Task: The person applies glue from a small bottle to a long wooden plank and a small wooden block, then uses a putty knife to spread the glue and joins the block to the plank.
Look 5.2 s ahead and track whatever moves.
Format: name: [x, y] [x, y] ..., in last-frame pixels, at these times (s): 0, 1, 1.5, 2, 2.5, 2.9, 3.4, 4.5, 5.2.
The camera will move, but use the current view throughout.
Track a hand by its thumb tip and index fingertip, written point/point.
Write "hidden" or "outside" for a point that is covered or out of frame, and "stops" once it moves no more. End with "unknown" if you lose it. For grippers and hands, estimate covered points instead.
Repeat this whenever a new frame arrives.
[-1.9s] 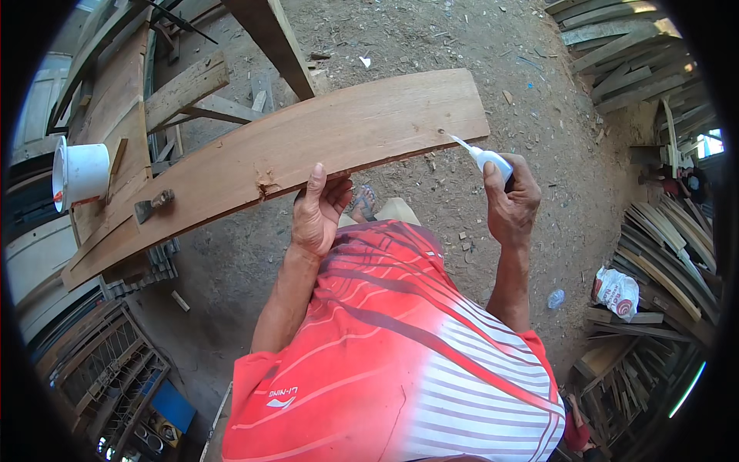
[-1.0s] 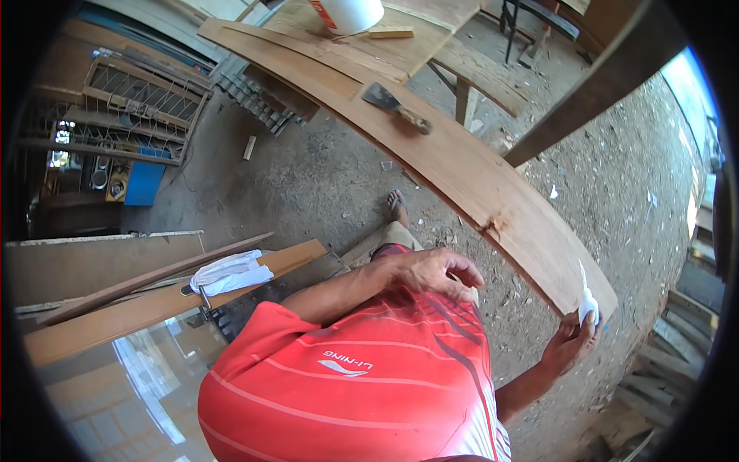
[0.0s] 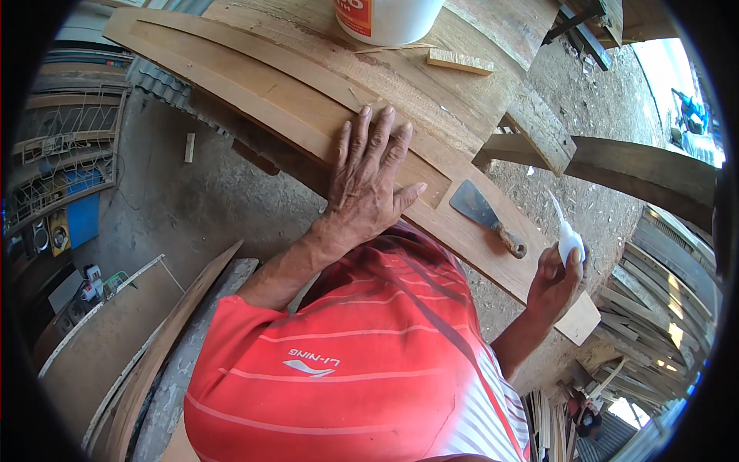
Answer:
small white glue bottle: [570, 244] [586, 230] [585, 228] [583, 230] [581, 233] [580, 237] [581, 239] [578, 239] [576, 236]
left hand: [420, 190]/[404, 122] [421, 184]/[399, 118] [422, 193]/[395, 138] [421, 189]/[397, 133] [428, 195]/[411, 138] [419, 192]/[413, 140] [422, 191]/[399, 132] [419, 178]/[405, 116] [420, 184]/[407, 119]
right hand: [576, 249]/[571, 233] [592, 237]/[588, 220] [591, 236]/[586, 219] [588, 237]/[586, 219] [587, 240]/[585, 220] [587, 244]/[583, 224] stops

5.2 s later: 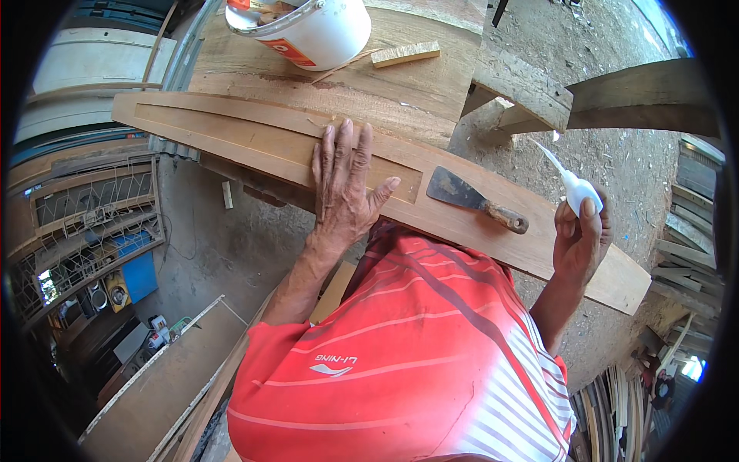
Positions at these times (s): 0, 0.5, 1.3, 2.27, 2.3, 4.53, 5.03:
small white glue bottle: [580, 193] [576, 192] [432, 158] [398, 156] [398, 156] [388, 158] [401, 146]
left hand: [400, 183]/[366, 127] [400, 182]/[362, 126] [381, 176]/[347, 132] stops
right hand: [590, 200]/[582, 180] [585, 199]/[577, 180] [471, 166]/[468, 161] [439, 159]/[445, 154] [439, 159]/[444, 154] [435, 159]/[440, 153] [473, 150]/[469, 135]

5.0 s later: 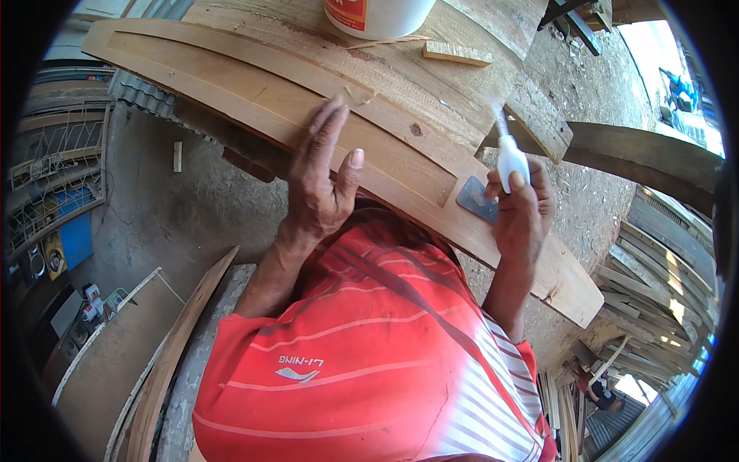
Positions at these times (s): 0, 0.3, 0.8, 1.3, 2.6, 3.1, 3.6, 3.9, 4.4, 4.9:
small white glue bottle: [512, 164] [548, 125] [510, 42] [500, 40] stops
putty knife with wooden handle: [482, 201] [482, 201] [482, 201] [482, 201] [599, 308] [586, 313] [587, 316] [567, 310] [586, 308] [576, 307]
small wooden block: [457, 54] [457, 54] [457, 54] [457, 54] [457, 54] [457, 54] [457, 54] [457, 54] [457, 54] [496, 78]
left hand: [367, 156]/[345, 107] [368, 158]/[341, 105] [365, 87]/[358, 84] [364, 75]/[349, 81] [469, 255]/[500, 194] [462, 253]/[500, 191] [473, 253]/[498, 186] [478, 256]/[499, 194] [433, 62]/[431, 24] [483, 98]/[475, 71]
right hand: [518, 172]/[510, 155] [547, 136]/[544, 120] [509, 48]/[510, 43] [527, 71]/[533, 60] [571, 307]/[576, 305] [562, 312]/[571, 308] [565, 320]/[575, 317] [549, 317]/[558, 314] [564, 315]/[568, 312] [556, 320]/[564, 316]

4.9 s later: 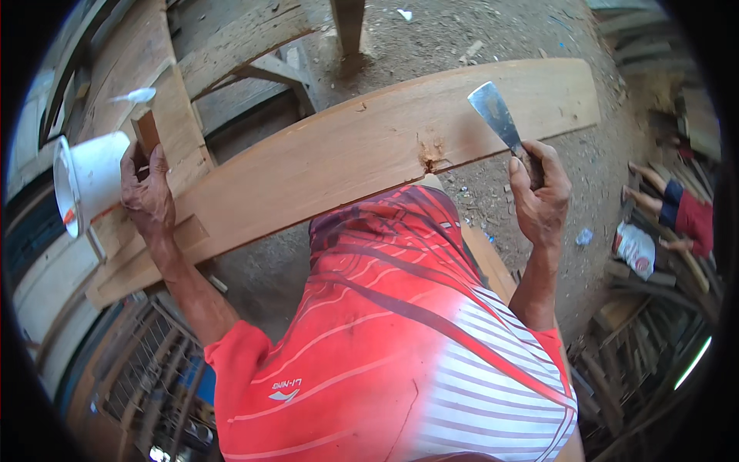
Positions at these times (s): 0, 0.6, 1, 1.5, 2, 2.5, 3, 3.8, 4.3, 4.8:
putty knife with wooden handle: [505, 129] [461, 136] [466, 116] [494, 93] [464, 81] [476, 112] [499, 85] [415, 116] [420, 118] [429, 110]
small wooden block: [147, 134] [294, 265] [389, 240] [395, 238] [399, 207] [412, 176] [410, 172] [464, 170] [432, 207] [426, 179]
left hand: [159, 150]/[146, 143] [304, 269]/[272, 266] [397, 248]/[369, 238] [415, 240]/[386, 240] [406, 209]/[386, 201] [421, 175]/[400, 169] [415, 174]/[390, 171] [465, 174]/[435, 164] [435, 210]/[405, 202] [423, 184]/[410, 181]
right hand: [516, 163]/[525, 148] [494, 145]/[486, 123] [495, 126]/[484, 103] [509, 107]/[502, 82] [487, 84]/[482, 65] [496, 112]/[492, 94] [519, 95]/[514, 77] [455, 139]/[440, 121] [454, 132]/[442, 109] [460, 120]/[448, 99]

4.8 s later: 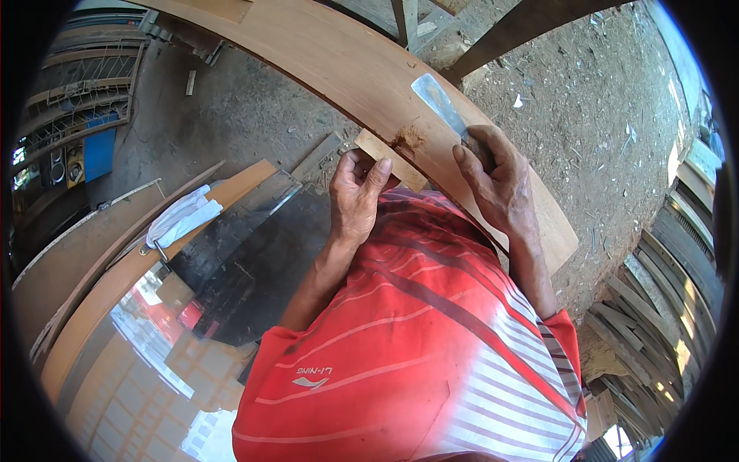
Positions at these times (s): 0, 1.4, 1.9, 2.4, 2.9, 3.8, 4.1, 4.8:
putty knife with wooden handle: [449, 115] [462, 119] [476, 140] [449, 127] [434, 123] [436, 125] [447, 129] [416, 27]
left hand: [386, 159]/[381, 153] [392, 157]/[384, 142] [390, 157]/[391, 142] [395, 158]/[390, 129] [396, 158]/[392, 130] [380, 160]/[376, 131] [379, 155]/[378, 130] [393, 159]/[397, 130]
right hand: [458, 150]/[468, 135] [482, 152]/[483, 128] [505, 158]/[492, 131] [486, 131]/[464, 114] [478, 119]/[447, 103] [471, 143]/[457, 123] [474, 149]/[468, 130] [443, 43]/[436, 27]

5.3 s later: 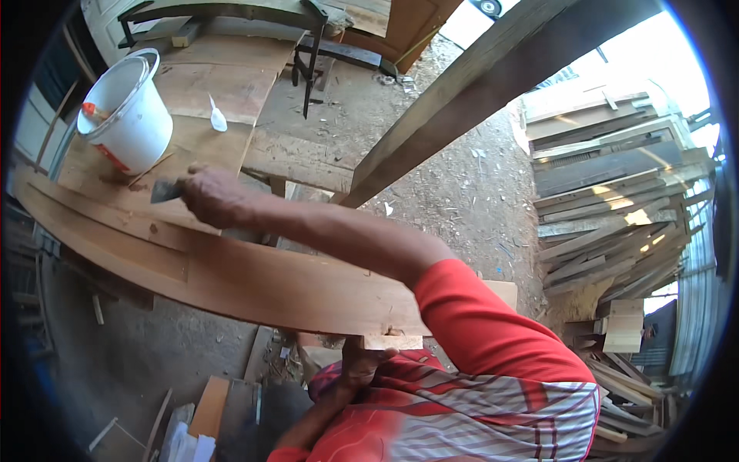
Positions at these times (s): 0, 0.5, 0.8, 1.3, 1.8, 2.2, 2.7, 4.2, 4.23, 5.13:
putty knife with wooden handle: [173, 189] [177, 207] stops
small wooden block: [393, 342] [420, 340] [417, 334] [426, 342] [437, 333] [439, 334] [434, 332] [377, 329] [375, 328] [378, 334]
left hand: [397, 352]/[382, 328] [424, 349]/[419, 326] [422, 342]/[423, 319] [432, 351]/[426, 321] [444, 343]/[437, 318] [443, 341]/[437, 316] [443, 337]/[429, 305] [382, 338]/[365, 303] [379, 338]/[362, 302] [384, 344]/[361, 318]
right hand: [183, 202]/[182, 198] [119, 113]/[116, 103] [137, 88]/[143, 85] [163, 78]/[168, 73] [168, 78]/[173, 72] [171, 74]/[176, 70] [171, 73]/[175, 68] [451, 257]/[450, 256] [451, 259]/[450, 258] [426, 272]/[425, 270]

